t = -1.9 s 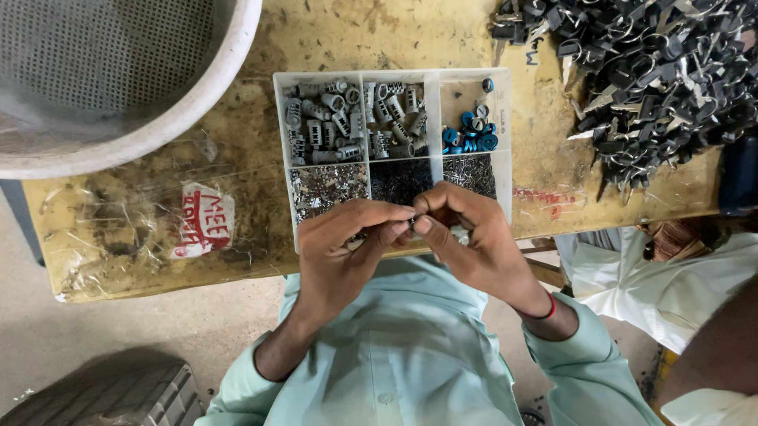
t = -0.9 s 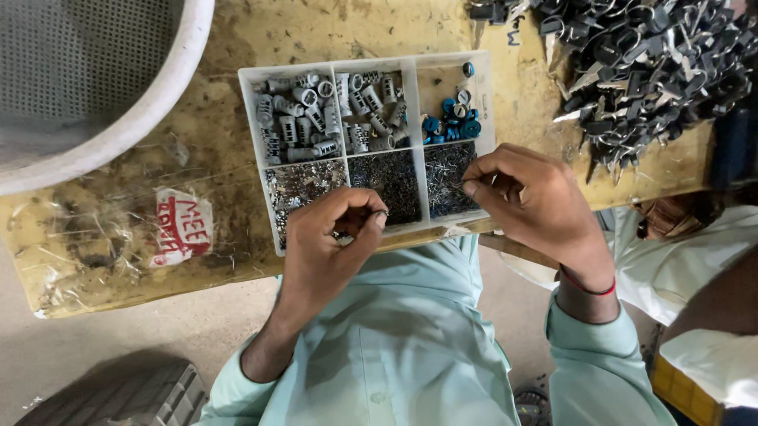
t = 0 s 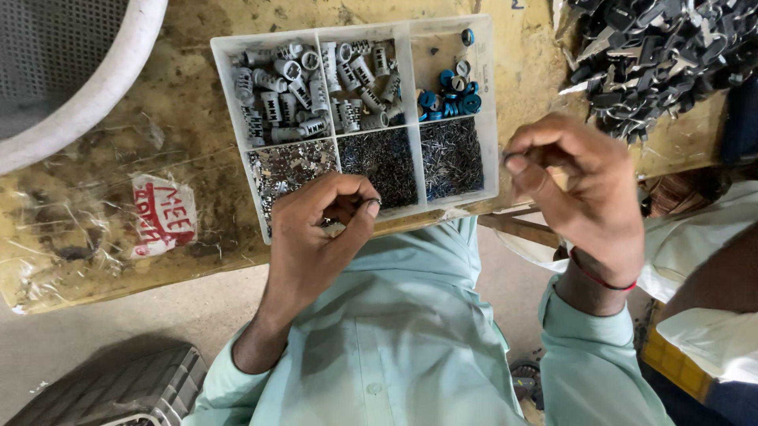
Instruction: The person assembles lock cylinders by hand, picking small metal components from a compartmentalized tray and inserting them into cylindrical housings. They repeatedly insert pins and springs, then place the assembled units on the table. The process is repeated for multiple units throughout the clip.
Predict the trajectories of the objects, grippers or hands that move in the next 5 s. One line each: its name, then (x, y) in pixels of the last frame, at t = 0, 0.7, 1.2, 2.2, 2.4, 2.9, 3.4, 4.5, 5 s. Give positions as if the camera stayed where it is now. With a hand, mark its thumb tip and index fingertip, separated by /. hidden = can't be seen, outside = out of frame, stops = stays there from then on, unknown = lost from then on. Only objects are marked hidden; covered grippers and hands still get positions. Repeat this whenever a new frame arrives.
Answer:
small metal lock insert: (375, 201) (379, 209) (406, 264) (410, 277) (411, 279) (372, 230) (377, 236) (359, 233) (360, 222)
left hand: (370, 204)/(371, 197) (373, 213)/(376, 206) (400, 266)/(399, 252) (409, 283)/(412, 277) (405, 282)/(409, 277) (367, 231)/(370, 227) (373, 236)/(374, 231) (351, 231)/(361, 229) (349, 220)/(360, 217)
right hand: (511, 161)/(511, 148) (499, 154)/(500, 147) (418, 271)/(424, 261) (425, 281)/(426, 276) (444, 274)/(442, 247) (453, 175)/(458, 167) (480, 162)/(484, 149) (377, 116)/(386, 104) (417, 113)/(419, 86)

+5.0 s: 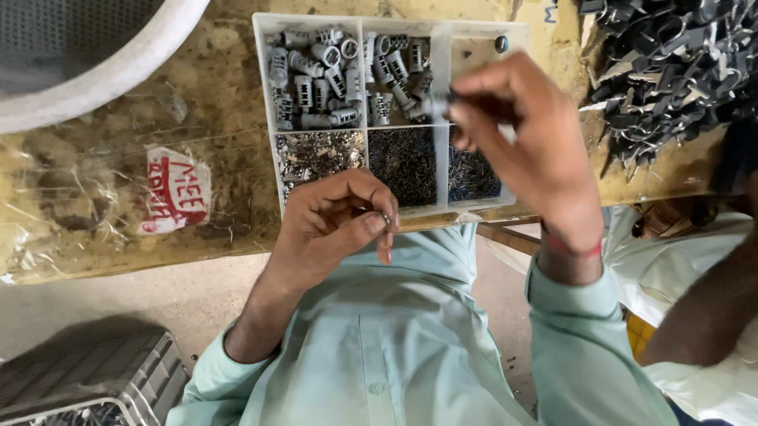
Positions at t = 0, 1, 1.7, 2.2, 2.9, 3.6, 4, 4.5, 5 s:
grey slotted lock cylinder: (434, 108) (412, 216) (410, 206) (390, 186) (393, 190) (399, 191) hidden hidden hidden
left hand: (376, 217)/(387, 215) (398, 225)/(393, 224) (400, 215)/(391, 190) (382, 193)/(378, 179) (385, 197)/(381, 184) (389, 197)/(388, 190) (395, 216)/(403, 207) stops
right hand: (452, 117)/(458, 91) (429, 215)/(415, 197) (415, 208)/(412, 179) (441, 190)/(419, 171) (442, 177)/(439, 164) (489, 186)/(495, 160) (456, 81)/(456, 66) (469, 98)/(480, 82) (491, 97)/(491, 81)

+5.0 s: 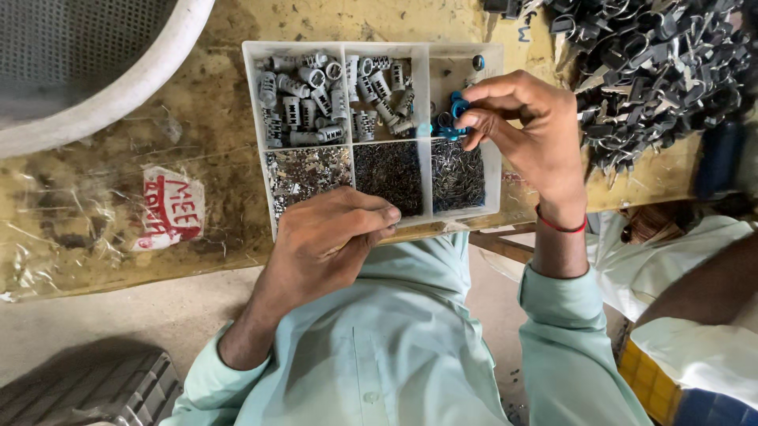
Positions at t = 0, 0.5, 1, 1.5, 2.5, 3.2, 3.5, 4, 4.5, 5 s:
grey slotted lock cylinder: hidden (399, 217) (400, 217) hidden hidden hidden hidden hidden hidden (516, 103)
blue lock cap: (463, 110) (413, 215) (413, 216) (407, 216) (402, 196) (401, 204) (412, 206) (428, 213) (471, 167) (518, 117)
pair of black-headed keys: hidden hidden hidden hidden hidden (527, 126) (578, 120) (449, 217) (566, 103) (526, 138)
left hand: (377, 228)/(391, 217) (375, 239)/(399, 218) (384, 247)/(396, 227) (387, 252)/(397, 222) (390, 202)/(405, 177) (388, 214)/(406, 188) (399, 213)/(417, 188) (387, 239)/(413, 206) (343, 195)/(334, 179) (324, 217)/(315, 210)
right hand: (472, 112)/(471, 97) (426, 217)/(415, 209) (426, 214)/(417, 206) (422, 221)/(418, 193) (572, 59)/(544, 92) (520, 138)/(521, 107) (575, 131)/(587, 120) (446, 219)/(449, 190) (533, 160)/(540, 124) (391, 203)/(393, 184)

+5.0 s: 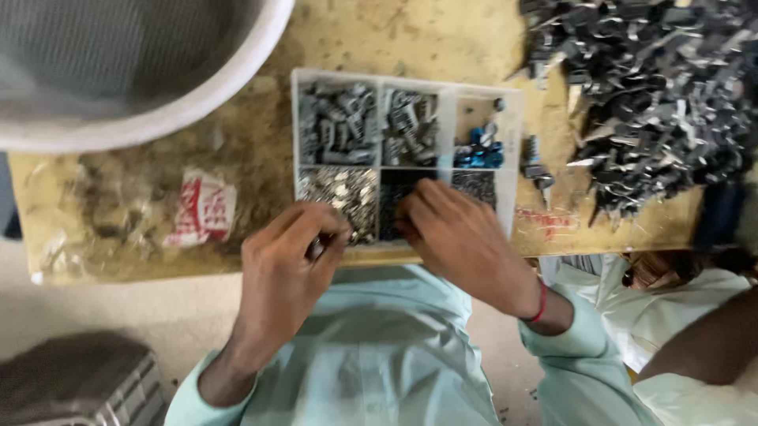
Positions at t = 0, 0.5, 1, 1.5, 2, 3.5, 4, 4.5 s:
small metal lock insert: hidden hidden (417, 240) (430, 251) (412, 245) (431, 238) (431, 248) (425, 266)
left hand: (344, 235)/(337, 227) (333, 224)/(343, 200) (405, 246)/(409, 229) (417, 253)/(428, 238) (403, 245)/(407, 237) (419, 240)/(428, 229) (418, 249)/(425, 238) (420, 270)/(425, 266)
right hand: (407, 227)/(410, 210) (417, 220)/(412, 208) (431, 235)/(423, 237) (435, 248)/(428, 250) (424, 239)/(420, 207) (442, 244)/(440, 236) (438, 250)/(445, 239) (431, 276)/(435, 266)

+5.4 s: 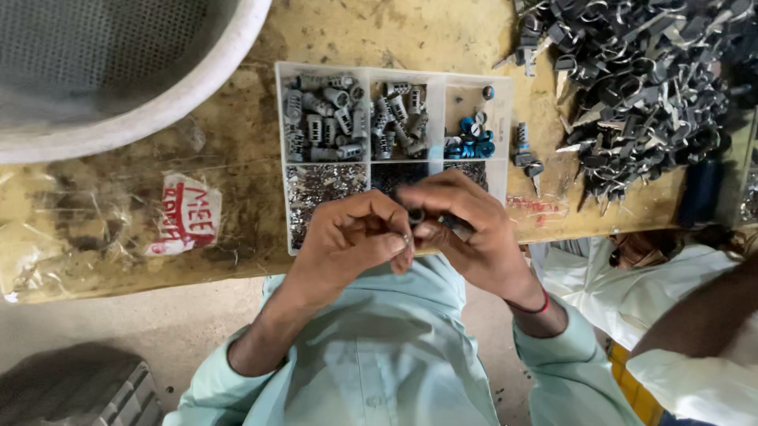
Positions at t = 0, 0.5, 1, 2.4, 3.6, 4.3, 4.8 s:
pair of black-headed keys: (529, 167) (529, 167) (529, 167) (529, 167) (532, 193) hidden hidden
grey slotted lock cylinder: (416, 215) (423, 238) (413, 240) (428, 238) (428, 249) (530, 132) hidden
blue lock cap: hidden hidden hidden (442, 234) (439, 251) (549, 109) hidden
left hand: (396, 239)/(402, 233) (407, 245)/(399, 245) (399, 241)/(388, 246) (417, 264)/(425, 253) (434, 257)/(441, 234) (386, 257)/(386, 257) (335, 217)/(327, 216)
right hand: (421, 228)/(412, 193) (429, 240)/(423, 219) (433, 245)/(419, 229) (457, 236)/(441, 220) (518, 200)/(541, 186) (496, 206)/(534, 134) (423, 223)/(416, 201)

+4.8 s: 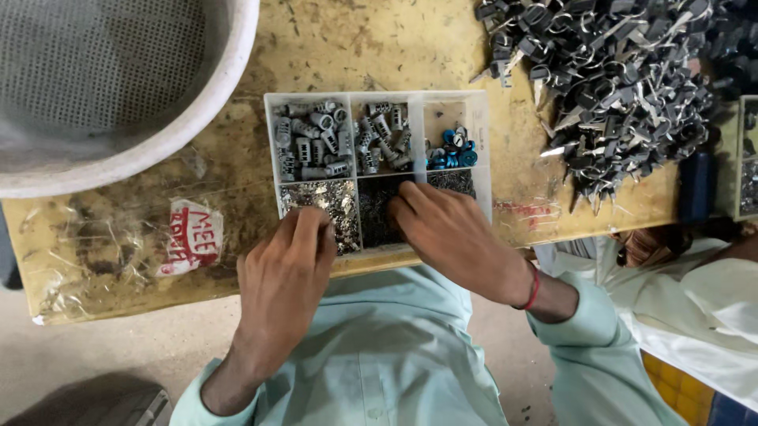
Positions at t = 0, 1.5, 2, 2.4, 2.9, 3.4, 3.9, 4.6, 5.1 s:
small metal lock insert: hidden (409, 252) (391, 236) (393, 234) (402, 240) (397, 250) (391, 240) (417, 263) (418, 271)
left hand: (329, 231)/(320, 230) (395, 251)/(401, 241) (383, 236)/(385, 225) (387, 236)/(388, 225) (389, 244)/(390, 228) (394, 255)/(391, 241) (389, 243)/(387, 234) (409, 268)/(412, 256) (408, 276)/(411, 264)
right hand: (414, 232)/(406, 212) (418, 251)/(418, 253) (401, 238)/(403, 225) (410, 241)/(409, 220) (414, 246)/(416, 228) (412, 244)/(401, 217) (452, 220)/(457, 212) (430, 274)/(432, 264) (430, 284)/(433, 277)

